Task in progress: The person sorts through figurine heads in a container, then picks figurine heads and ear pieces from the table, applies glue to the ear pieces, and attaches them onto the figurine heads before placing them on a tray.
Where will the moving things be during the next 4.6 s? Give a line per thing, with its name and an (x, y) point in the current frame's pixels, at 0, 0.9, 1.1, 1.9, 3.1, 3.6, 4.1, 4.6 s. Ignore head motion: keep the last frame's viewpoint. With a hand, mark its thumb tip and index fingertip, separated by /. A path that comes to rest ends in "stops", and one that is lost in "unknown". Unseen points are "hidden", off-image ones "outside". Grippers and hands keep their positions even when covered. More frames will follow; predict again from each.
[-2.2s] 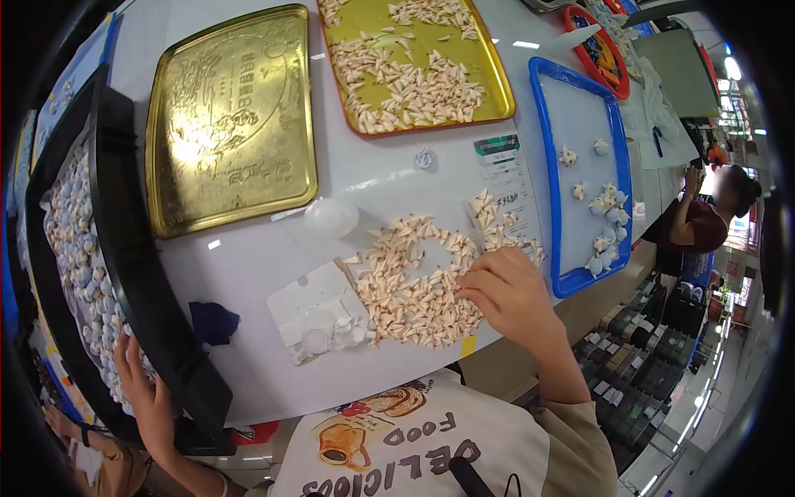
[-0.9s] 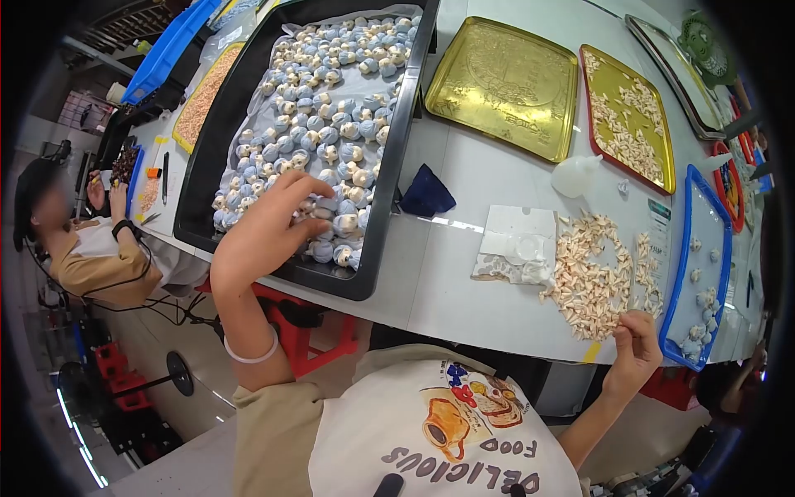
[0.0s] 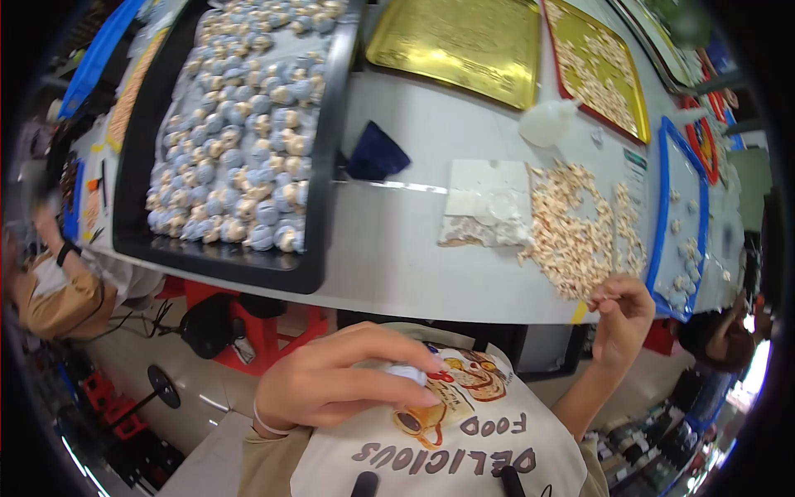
blue-haired figurine head: (405, 376) (471, 277) (470, 284) (452, 274) (470, 280) (473, 289) (462, 266) (461, 265)
small cream ear piece: (595, 299) (546, 239) (552, 256) (486, 241) hidden (508, 199) (491, 262) (468, 274)
left hand: (410, 393)/(420, 380) (467, 293)/(480, 263) (474, 302)/(484, 272) (457, 289)/(463, 276) (471, 304)/(480, 268) (471, 311)/(483, 273) (455, 292)/(464, 246) (465, 289)/(460, 245)
right hand: (601, 302)/(610, 288) (554, 257)/(559, 243) (559, 272)/(560, 260) (549, 263)/(555, 247) (573, 246)/(576, 234) (529, 216)/(523, 201) (500, 262)/(513, 250) (476, 278)/(486, 262)

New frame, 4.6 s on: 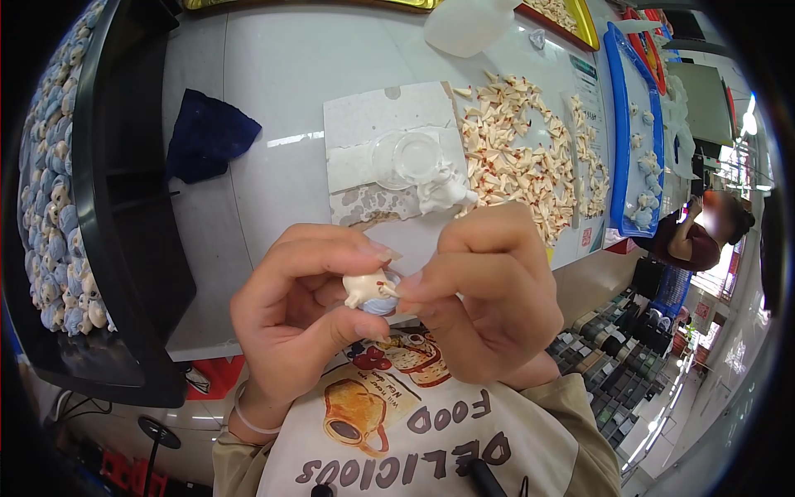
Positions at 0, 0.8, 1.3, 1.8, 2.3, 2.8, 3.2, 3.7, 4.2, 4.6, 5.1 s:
blue-haired figurine head: (371, 293) (361, 272) (342, 264) (340, 270) (361, 284) (373, 277) (384, 272) (379, 284) (385, 291) (378, 289) (385, 301)
small cream ear piece: (389, 290) (371, 289) (345, 276) hidden hidden hidden (351, 284) (352, 284) (353, 283) (354, 283) (358, 291)
small cream ear piece: hidden hidden hidden hidden (600, 147) (609, 187) (580, 198) (529, 166) (430, 160) (436, 186) (409, 309)
left hand: (389, 337)/(362, 255) (368, 347)/(341, 268) (344, 318)/(314, 227) (342, 316)/(321, 233) (395, 313)/(351, 246) (400, 316)/(359, 253) (407, 313)/(373, 230) (400, 325)/(389, 253) (405, 328)/(393, 262) (395, 325)/(385, 255) (405, 335)/(391, 272)
right hand: (403, 296)/(413, 281) (556, 206)/(562, 188) (601, 192)/(607, 170) (592, 159)/(593, 145) (606, 153)/(606, 145) (627, 177)/(621, 167) (620, 183)/(613, 169) (529, 175)/(543, 154) (448, 145)/(449, 132) (445, 187)/(458, 164) (416, 312)/(429, 291)

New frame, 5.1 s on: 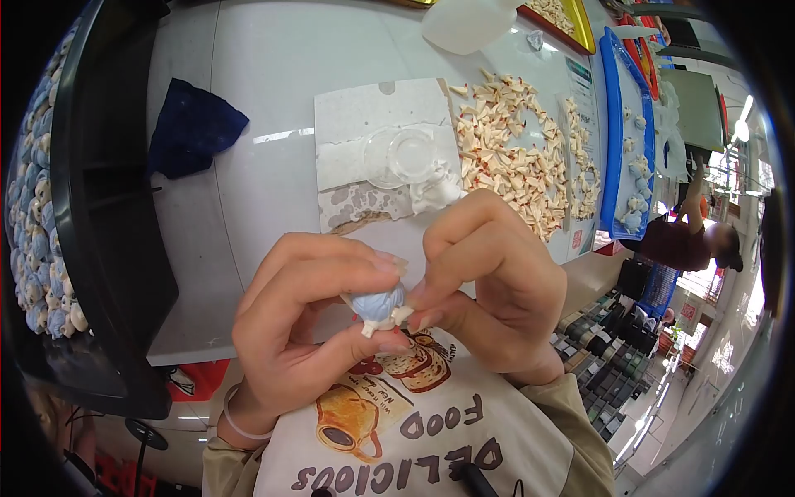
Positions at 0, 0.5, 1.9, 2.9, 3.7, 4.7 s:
blue-haired figurine head: (378, 306) (378, 306) (364, 316) (422, 308) (654, 170) hidden
small cream ear piece: (402, 314) (396, 312) (378, 316) hidden hidden hidden
left hand: (397, 341)/(385, 276) (401, 338)/(388, 272) (382, 386)/(369, 270) (428, 332)/(408, 299) (409, 300)/(450, 291) (78, 289)/(47, 214)
right hand: (409, 317)/(425, 296) (411, 305)/(423, 296) (430, 308)/(418, 293) (431, 343)/(444, 239) (657, 165)/(659, 159) (645, 192)/(651, 172)

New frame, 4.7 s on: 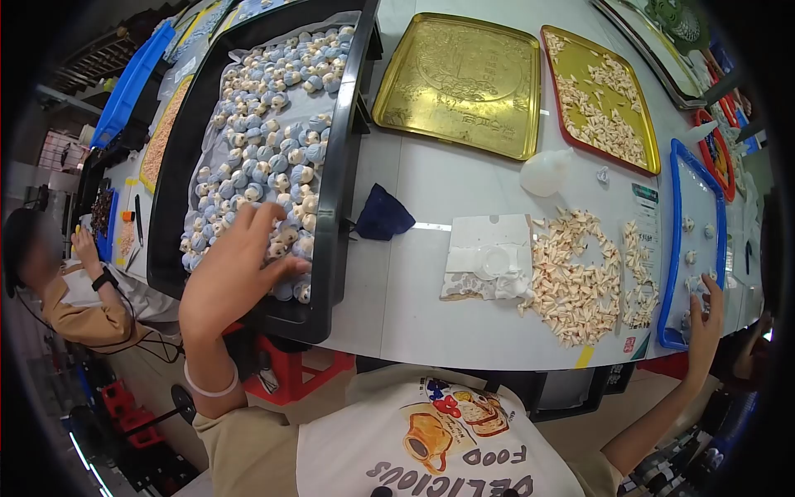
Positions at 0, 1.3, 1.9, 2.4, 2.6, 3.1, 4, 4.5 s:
blue-haired figurine head: hidden hidden (324, 362) (479, 337) (468, 330) (473, 327) (472, 339) (470, 334)
small cream ear piece: hidden hidden hidden (644, 292) (632, 290) (595, 284) (524, 252) (496, 261)
left hand: (281, 264)/(277, 215) (250, 269)/(258, 227) (315, 384)/(324, 355) (481, 359)/(481, 325) (468, 349)/(474, 315) (466, 351)/(481, 313) (473, 359)/(482, 328) (476, 357)/(481, 323)
right hand: (699, 298)/(707, 278) (643, 303)/(649, 300) (646, 297)/(649, 289) (652, 300)/(654, 293) (634, 305)/(637, 300) (595, 292)/(600, 282) (528, 260)/(538, 242) (505, 260)/(510, 248)

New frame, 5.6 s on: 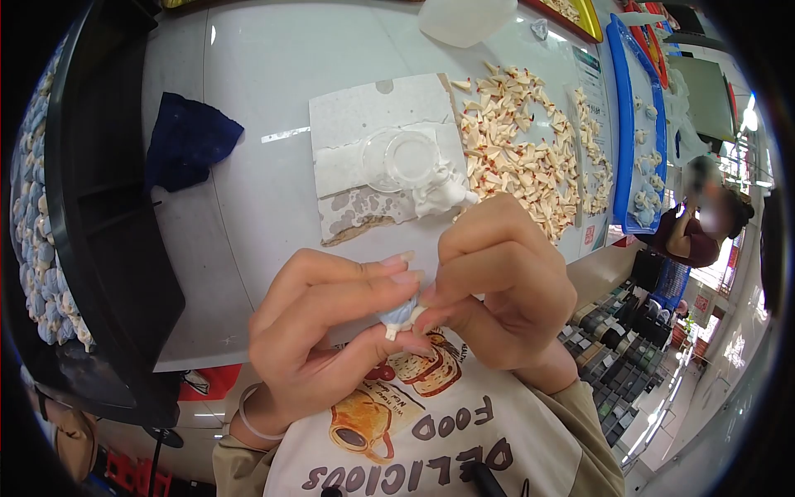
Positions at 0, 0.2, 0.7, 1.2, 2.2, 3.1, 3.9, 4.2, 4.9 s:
blue-haired figurine head: (399, 313) (399, 313) (388, 309) (390, 312) (395, 314) (389, 298) (386, 308) stops
small cream ear piece: (416, 312) (419, 313) (401, 318) (403, 321) (406, 324) hidden hidden hidden hidden
small cream ear piece: hidden hidden (523, 186) (559, 179) (531, 181) (477, 140) (461, 230) (431, 316) (406, 310)
left hand: (414, 338)/(397, 282) (418, 341)/(391, 285) (427, 350)/(381, 283) (425, 348)/(383, 284) (426, 350)/(390, 286) (407, 341)/(398, 299) (429, 361)/(385, 267) (410, 358)/(382, 279) (418, 356)/(384, 277)
right hand: (420, 311)/(438, 293) (428, 307)/(443, 282) (532, 201)/(532, 175) (557, 197)/(569, 177) (547, 188)/(546, 178) (490, 161)/(507, 138) (469, 230)/(481, 218) (438, 322)/(452, 305) (431, 310)/(433, 303)

